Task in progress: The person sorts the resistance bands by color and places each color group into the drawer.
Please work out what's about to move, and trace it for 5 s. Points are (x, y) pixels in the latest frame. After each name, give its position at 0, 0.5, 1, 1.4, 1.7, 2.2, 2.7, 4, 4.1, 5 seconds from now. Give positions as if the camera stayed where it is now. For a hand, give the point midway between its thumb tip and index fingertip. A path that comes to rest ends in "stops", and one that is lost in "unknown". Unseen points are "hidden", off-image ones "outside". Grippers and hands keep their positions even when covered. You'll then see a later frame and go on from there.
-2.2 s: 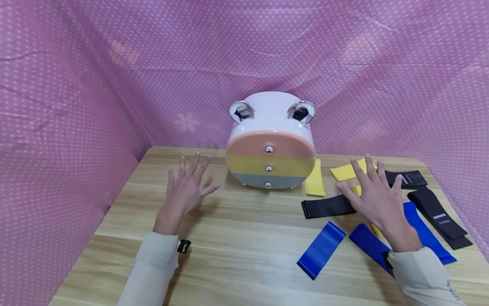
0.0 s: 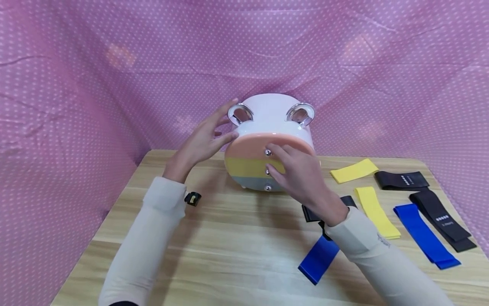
peach drawer with silver knob: (268, 148) (268, 147) (268, 148) (269, 150) (269, 155) (270, 163) stops
right hand: (262, 158) (261, 155) (261, 154) (262, 159) (262, 170) (263, 187) (262, 192) (290, 205) (299, 209) (327, 222)

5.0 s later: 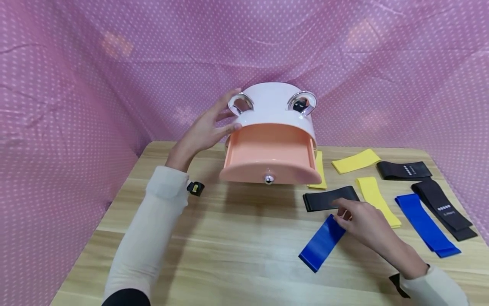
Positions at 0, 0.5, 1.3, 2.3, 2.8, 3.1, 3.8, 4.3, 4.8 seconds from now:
blue resistance band: (323, 242) (323, 244) (323, 244) (324, 231) (343, 192) (348, 173) (320, 127) (274, 129) (243, 132)
right hand: (328, 212) (329, 215) (328, 218) (330, 214) (350, 180) (360, 156) (328, 106) (274, 113) (241, 118)

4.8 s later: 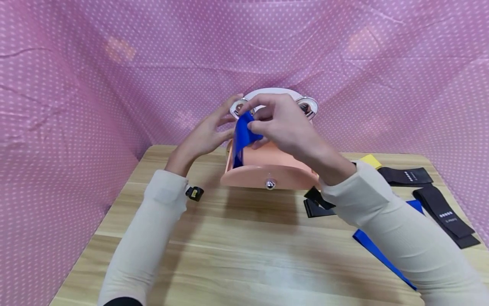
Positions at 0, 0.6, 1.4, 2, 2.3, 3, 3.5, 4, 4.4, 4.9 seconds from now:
blue resistance band: (244, 136) (263, 155) (268, 159) stops
right hand: (242, 122) (270, 140) (283, 150) (289, 151) (294, 151) (325, 158) (337, 181) (347, 210) (356, 223) (356, 228)

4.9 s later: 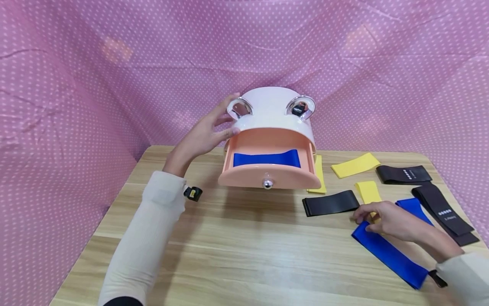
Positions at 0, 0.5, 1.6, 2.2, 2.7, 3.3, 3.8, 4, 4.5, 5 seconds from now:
blue resistance band: (390, 254) (390, 255) (368, 232) (362, 214) (353, 195) (347, 160) (326, 131) (305, 131) (264, 134) (239, 134)
right hand: (354, 225) (353, 228) (362, 213) (356, 198) (357, 183) (357, 141) (332, 109) (311, 109) (265, 118) (239, 120)

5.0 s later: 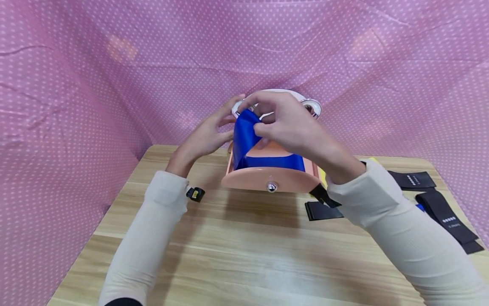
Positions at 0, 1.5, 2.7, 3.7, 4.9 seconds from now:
blue resistance band: (245, 136) (275, 156) (278, 157) stops
right hand: (245, 122) (288, 152) (296, 151) (333, 153) (399, 197)

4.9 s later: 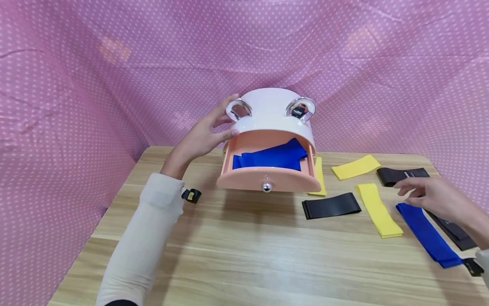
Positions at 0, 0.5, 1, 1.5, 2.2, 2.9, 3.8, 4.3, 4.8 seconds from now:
blue resistance band: (427, 235) (427, 235) (427, 233) (422, 229) (406, 204) (392, 176) (365, 143) (322, 134) (261, 138)
right hand: (396, 193) (400, 199) (397, 202) (395, 200) (411, 185) (400, 159) (375, 119) (320, 111) (262, 119)

